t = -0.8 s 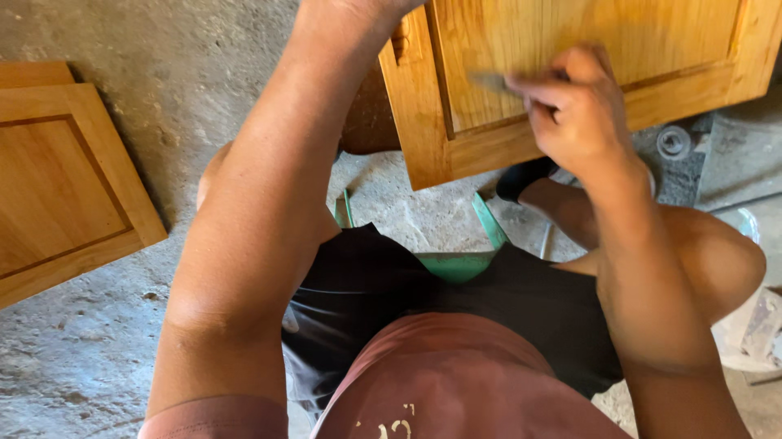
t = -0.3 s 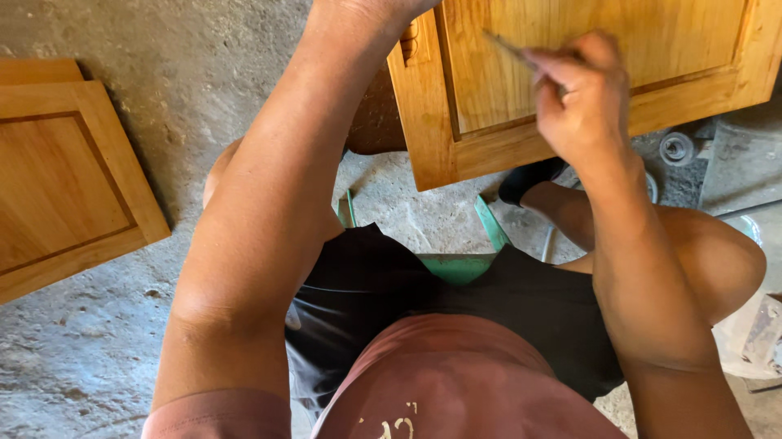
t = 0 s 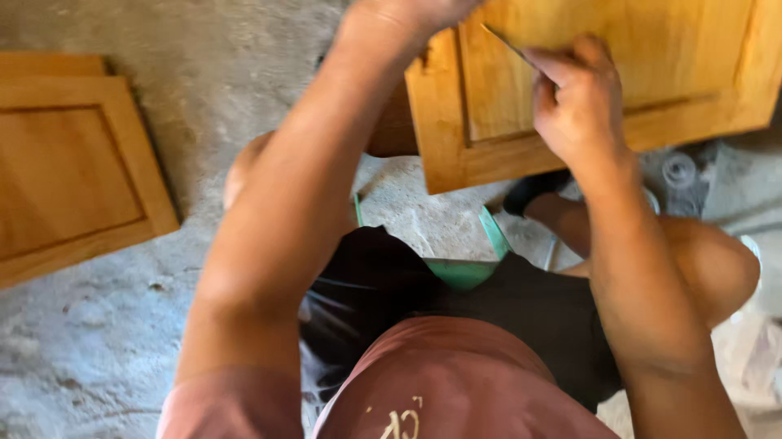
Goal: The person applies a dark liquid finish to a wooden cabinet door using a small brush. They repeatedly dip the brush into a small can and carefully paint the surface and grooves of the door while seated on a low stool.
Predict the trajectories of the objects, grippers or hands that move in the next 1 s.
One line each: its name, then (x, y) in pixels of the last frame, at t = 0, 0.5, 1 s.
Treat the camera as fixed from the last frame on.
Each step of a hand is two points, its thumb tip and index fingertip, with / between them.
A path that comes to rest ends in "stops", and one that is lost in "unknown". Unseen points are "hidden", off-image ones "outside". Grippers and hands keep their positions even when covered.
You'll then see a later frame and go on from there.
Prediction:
small metal can: hidden (506, 10) (472, 211)
small thin brush: (516, 49) (516, 124) (515, 224)
right hand: (547, 85)/(530, 66) (512, 96)/(487, 86) (550, 239)/(524, 228)

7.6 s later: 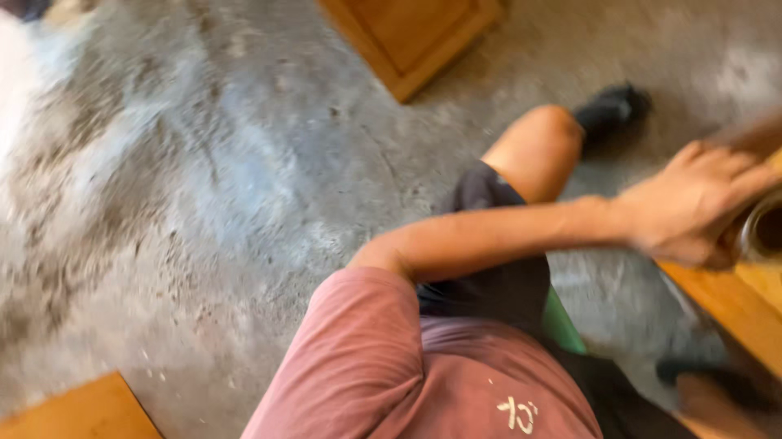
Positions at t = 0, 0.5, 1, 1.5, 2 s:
small metal can: (761, 229) (642, 226) (667, 252) (721, 257) (720, 249)
small thin brush: hidden hidden (733, 286) (725, 307) (693, 293)
left hand: (729, 257)/outside (616, 263)/(634, 193) (637, 284)/(680, 233) (689, 274)/(741, 224) (687, 268)/(736, 218)

